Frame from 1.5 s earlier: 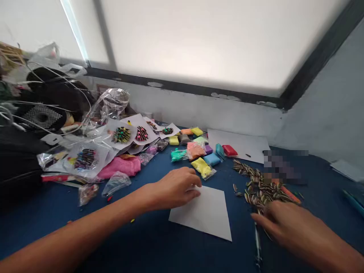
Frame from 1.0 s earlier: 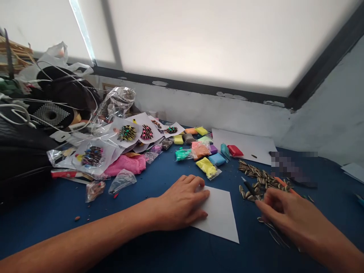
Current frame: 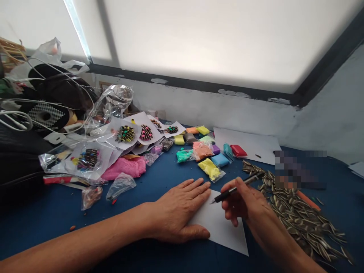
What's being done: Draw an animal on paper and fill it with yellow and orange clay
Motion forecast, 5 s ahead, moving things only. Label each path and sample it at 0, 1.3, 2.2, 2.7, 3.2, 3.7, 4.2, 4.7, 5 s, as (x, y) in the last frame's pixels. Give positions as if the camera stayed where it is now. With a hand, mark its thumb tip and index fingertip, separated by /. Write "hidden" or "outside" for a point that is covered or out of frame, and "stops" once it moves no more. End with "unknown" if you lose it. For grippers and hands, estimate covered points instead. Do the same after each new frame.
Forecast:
white square sheet of paper: (217, 219) (213, 213) (209, 211) stops
black and clear pen: (235, 189) (221, 190) stops
left hand: (211, 240)/(213, 192) (197, 230)/(201, 183) (188, 215)/(188, 194) (186, 216)/(188, 195) (188, 220)/(188, 195) (184, 191)/(190, 190) (191, 186)/(191, 182) (190, 184)/(189, 186) (192, 183)/(190, 185)
right hand: (231, 179)/(221, 193) (199, 187)/(202, 204) (197, 190)/(198, 202) (197, 195)/(195, 201) (196, 194)/(194, 198) (196, 193)/(194, 201) stops

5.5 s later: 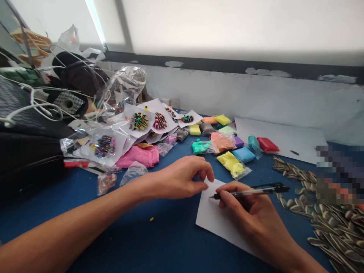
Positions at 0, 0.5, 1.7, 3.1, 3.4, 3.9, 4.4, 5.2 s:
left hand: (207, 186)/(212, 184) (207, 216)/(216, 187) (214, 229)/(217, 178) (214, 231)/(221, 182) stops

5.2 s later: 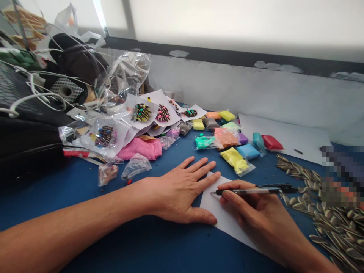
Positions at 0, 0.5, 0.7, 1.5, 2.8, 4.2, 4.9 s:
black and clear pen: (254, 191) (255, 191) (255, 192) (258, 193) (263, 198) (266, 198) (267, 198)
right hand: (222, 191)/(218, 193) (223, 192)/(218, 195) (224, 192)/(219, 195) (226, 192)/(220, 196) (231, 195)/(226, 200) (233, 196)/(226, 197) (234, 196)/(228, 197)

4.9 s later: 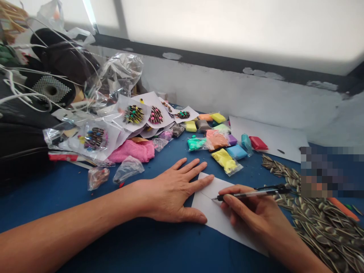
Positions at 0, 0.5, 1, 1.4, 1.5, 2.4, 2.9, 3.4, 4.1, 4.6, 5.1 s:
black and clear pen: (251, 194) (251, 194) (252, 192) (251, 194) (251, 194) (259, 206) (257, 206) (256, 206) (260, 202) stops
right hand: (222, 194)/(218, 195) (222, 192)/(218, 194) (222, 190)/(219, 196) (223, 192)/(218, 195) (222, 193)/(217, 194) (225, 201)/(221, 198) (225, 203)/(218, 198) (225, 203)/(218, 199) (227, 197)/(222, 194) stops

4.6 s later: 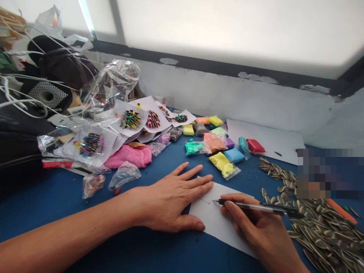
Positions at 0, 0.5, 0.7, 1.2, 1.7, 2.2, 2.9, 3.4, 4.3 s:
black and clear pen: (258, 208) (256, 207) (258, 207) (260, 213) (261, 211) (268, 211) (281, 219) (290, 220) (293, 229)
right hand: (225, 203)/(220, 200) (225, 202)/(220, 198) (226, 201)/(221, 199) (227, 203)/(222, 200) (227, 203)/(224, 198) (234, 203)/(230, 202) (243, 206)/(240, 210) (248, 210)/(248, 222) (248, 216)/(254, 234)

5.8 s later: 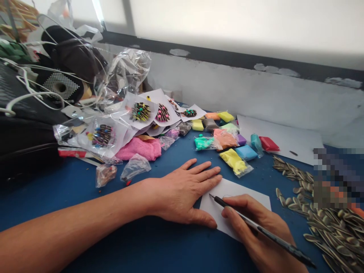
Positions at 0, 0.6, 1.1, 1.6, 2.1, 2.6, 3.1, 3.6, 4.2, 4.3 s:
black and clear pen: (259, 228) (266, 235) (282, 243) (311, 245) (322, 239) (324, 232) (317, 245) (291, 244) (282, 235) (279, 235)
right hand: (227, 206)/(221, 204) (230, 210)/(224, 212) (242, 219)/(236, 225) (261, 219)/(267, 244) (271, 220)/(273, 235) (282, 207)/(269, 207) (263, 212)/(262, 216) (250, 211)/(244, 215) (241, 207)/(238, 212) (241, 207)/(238, 212)

